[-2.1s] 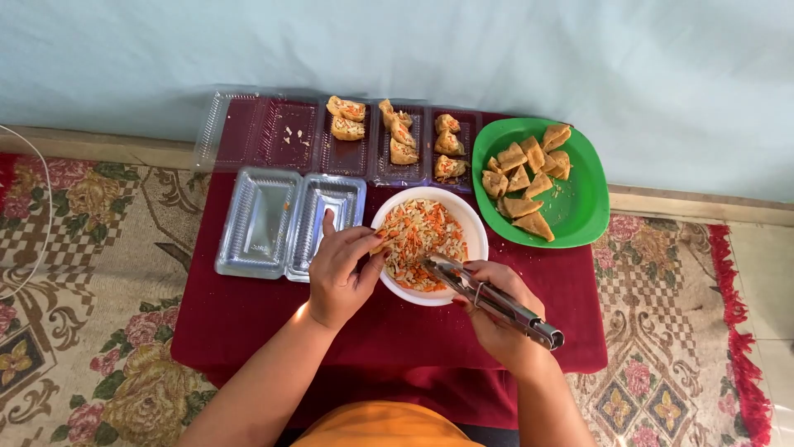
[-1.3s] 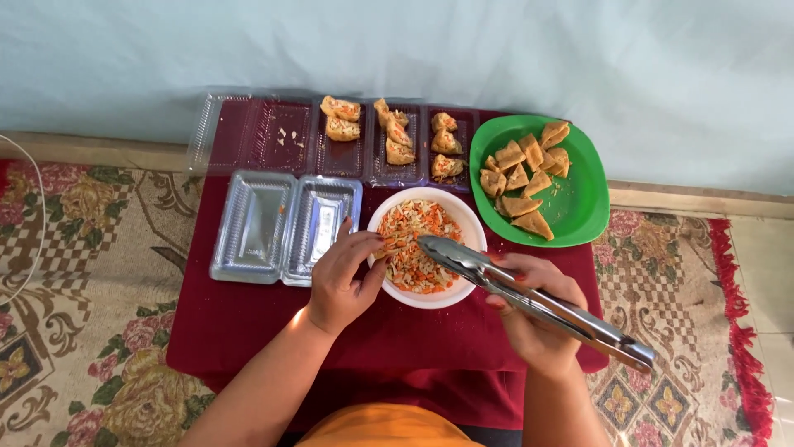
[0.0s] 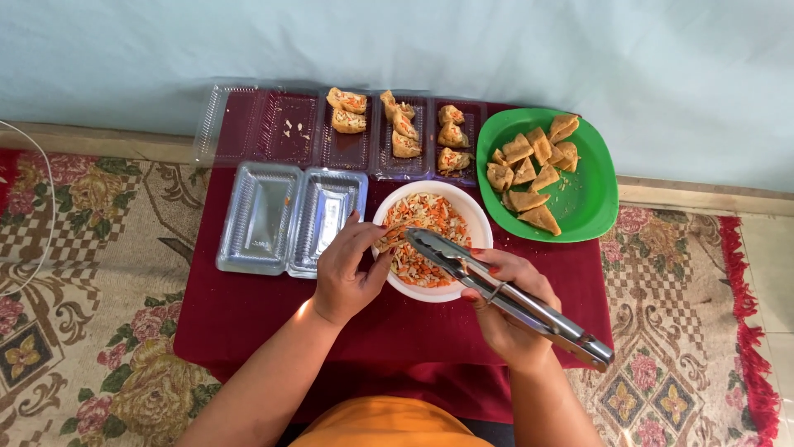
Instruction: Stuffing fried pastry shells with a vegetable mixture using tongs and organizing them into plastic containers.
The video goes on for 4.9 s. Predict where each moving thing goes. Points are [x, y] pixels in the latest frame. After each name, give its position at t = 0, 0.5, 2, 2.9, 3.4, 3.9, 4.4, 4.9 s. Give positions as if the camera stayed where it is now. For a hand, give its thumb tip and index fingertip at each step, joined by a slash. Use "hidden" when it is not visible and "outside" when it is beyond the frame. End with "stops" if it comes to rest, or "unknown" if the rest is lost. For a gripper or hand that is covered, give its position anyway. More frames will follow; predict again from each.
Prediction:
metal tongs: [506, 296] [500, 302] [502, 275] [508, 294] [488, 296] [482, 292] [472, 289] [514, 298]
right hand: [463, 295]/[494, 277] [456, 300]/[484, 283] [460, 272]/[482, 258] [460, 289]/[491, 276] [450, 290]/[469, 279] [446, 291]/[463, 276] [436, 286]/[454, 272] [467, 290]/[494, 279]

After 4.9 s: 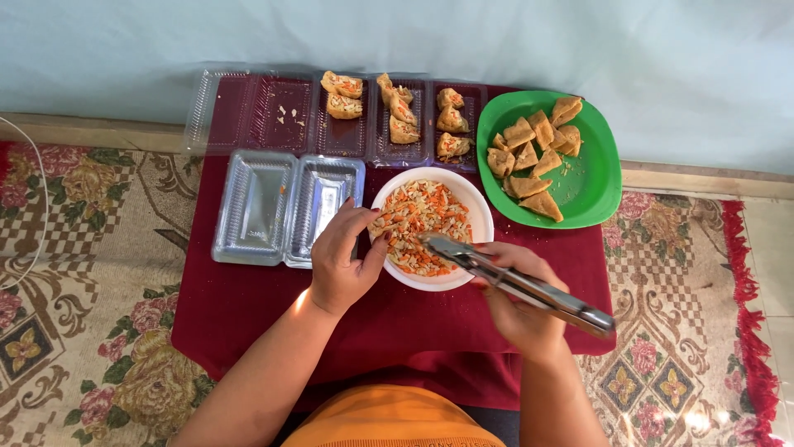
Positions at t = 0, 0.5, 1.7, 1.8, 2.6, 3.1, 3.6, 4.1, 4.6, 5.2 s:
metal tongs: [516, 283] [506, 270] [500, 282] [510, 284] [500, 282] [537, 292] [491, 298] [496, 296] [512, 277] [558, 292]
left hand: [384, 231]/[378, 211] [392, 237]/[385, 216] [385, 235]/[388, 214] [385, 236]/[392, 218] [385, 236]/[387, 217] [388, 238]/[385, 219] [392, 238]/[388, 223] [392, 237]/[390, 224] stops
right hand: [467, 275]/[496, 264] [452, 263]/[483, 249] [459, 277]/[479, 262] [464, 275]/[486, 261] [457, 283]/[471, 268] [488, 285]/[523, 276] [439, 277]/[466, 270] [442, 281]/[472, 269] [463, 276]/[501, 259] [518, 293]/[552, 274]

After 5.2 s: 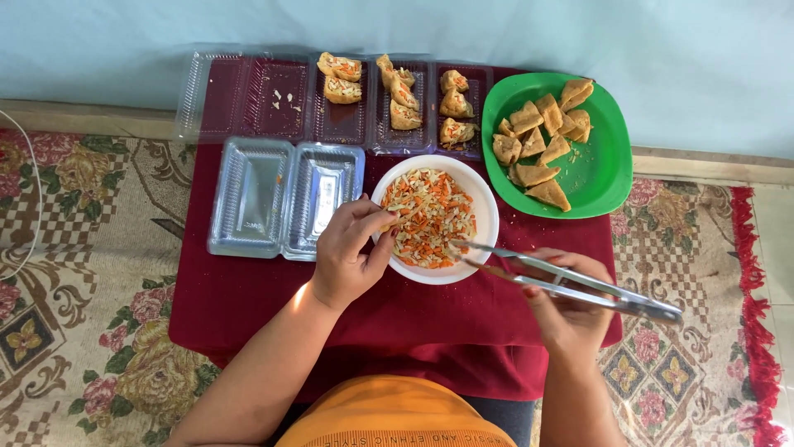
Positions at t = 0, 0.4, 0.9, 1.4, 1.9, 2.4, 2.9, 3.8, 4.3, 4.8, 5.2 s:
metal tongs: [564, 282] [478, 279] [546, 249] [482, 148] [519, 148] [509, 164] [566, 146] [559, 146] [560, 141] [552, 135] [491, 167]
fried pastry shell: [393, 222] [390, 226] [391, 212] [381, 125] [395, 129] [393, 128] [395, 134] stops
left hand: [391, 227]/[395, 215] [392, 228]/[394, 216] [386, 217]/[384, 206] [373, 144]/[365, 123] [383, 151]/[387, 132] [379, 149]/[385, 128] [380, 149]/[385, 121] [383, 161]/[389, 125] [380, 162]/[388, 133] stops
right hand: [522, 283]/[558, 263] [445, 278]/[456, 262] [506, 251]/[534, 226] [451, 177]/[455, 145] [473, 167]/[484, 134] [463, 180]/[474, 159] [518, 158]/[549, 132] [516, 152]/[551, 123] [518, 157]/[540, 126] [513, 155]/[531, 127] [463, 193]/[467, 162]

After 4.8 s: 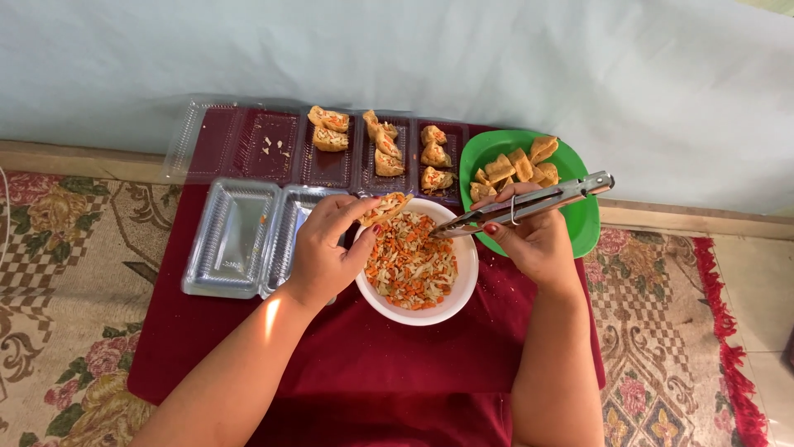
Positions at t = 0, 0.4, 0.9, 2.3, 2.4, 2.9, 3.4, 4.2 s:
metal tongs: [521, 206] [469, 232] [503, 227] [536, 226] [542, 224] [493, 226] stops
right hand: [488, 222]/[502, 199] [444, 256]/[448, 228] [464, 241]/[477, 215] [501, 232]/[533, 210] [506, 229]/[537, 205] [453, 237]/[472, 211] [454, 238]/[475, 211] [447, 239]/[470, 218]

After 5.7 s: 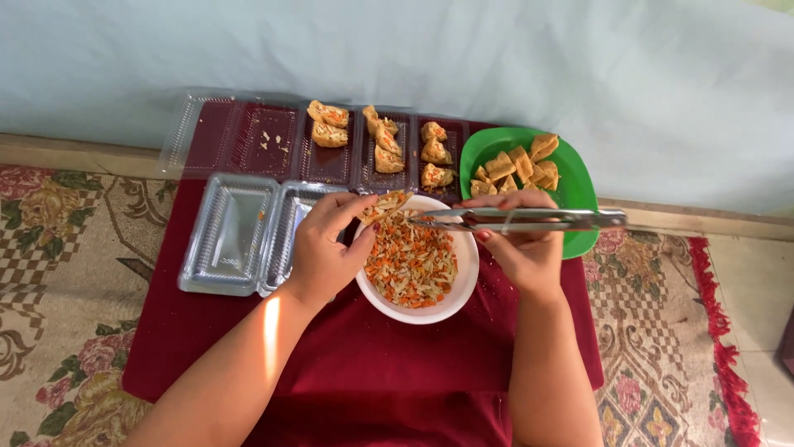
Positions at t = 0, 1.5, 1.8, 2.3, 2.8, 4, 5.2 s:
metal tongs: [517, 220] [520, 234] [527, 237] [545, 228] [527, 227] [499, 245] [495, 208]
left hand: [370, 225]/[374, 200] [380, 231]/[384, 220] [380, 233]/[384, 217] [377, 232]/[384, 217] [378, 233]/[382, 209] stops
right hand: [480, 227]/[506, 205] [484, 241]/[514, 218] [490, 245]/[521, 222] [508, 235]/[544, 213] [488, 233]/[521, 210] [461, 251]/[463, 239] [458, 218]/[487, 199]

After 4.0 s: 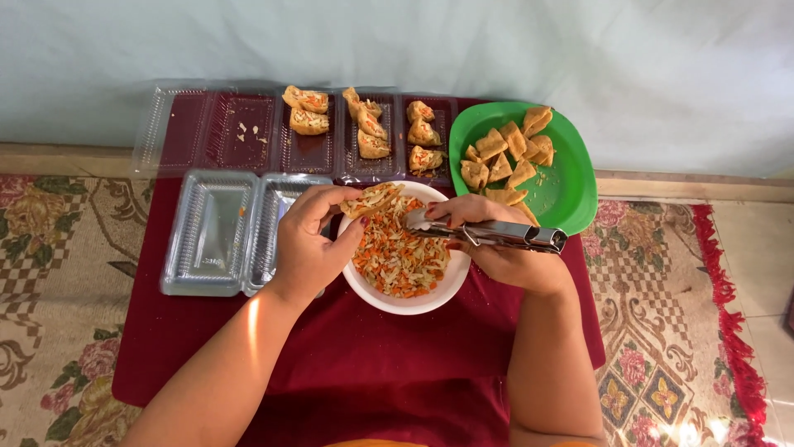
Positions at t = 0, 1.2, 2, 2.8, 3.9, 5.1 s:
metal tongs: [486, 232] [482, 192] [523, 219] [526, 220] [504, 216] [482, 187]
fried pastry shell: [372, 200] [374, 200] [376, 214] [378, 214] [377, 218] [383, 214]
left hand: [360, 221]/[356, 195] [360, 221]/[359, 198] [365, 231]/[372, 206] stops
right hand: [447, 239]/[448, 227] [444, 205]/[474, 183] [478, 225]/[525, 200] [484, 227]/[529, 202] [468, 230]/[510, 195] [462, 198]/[487, 168]

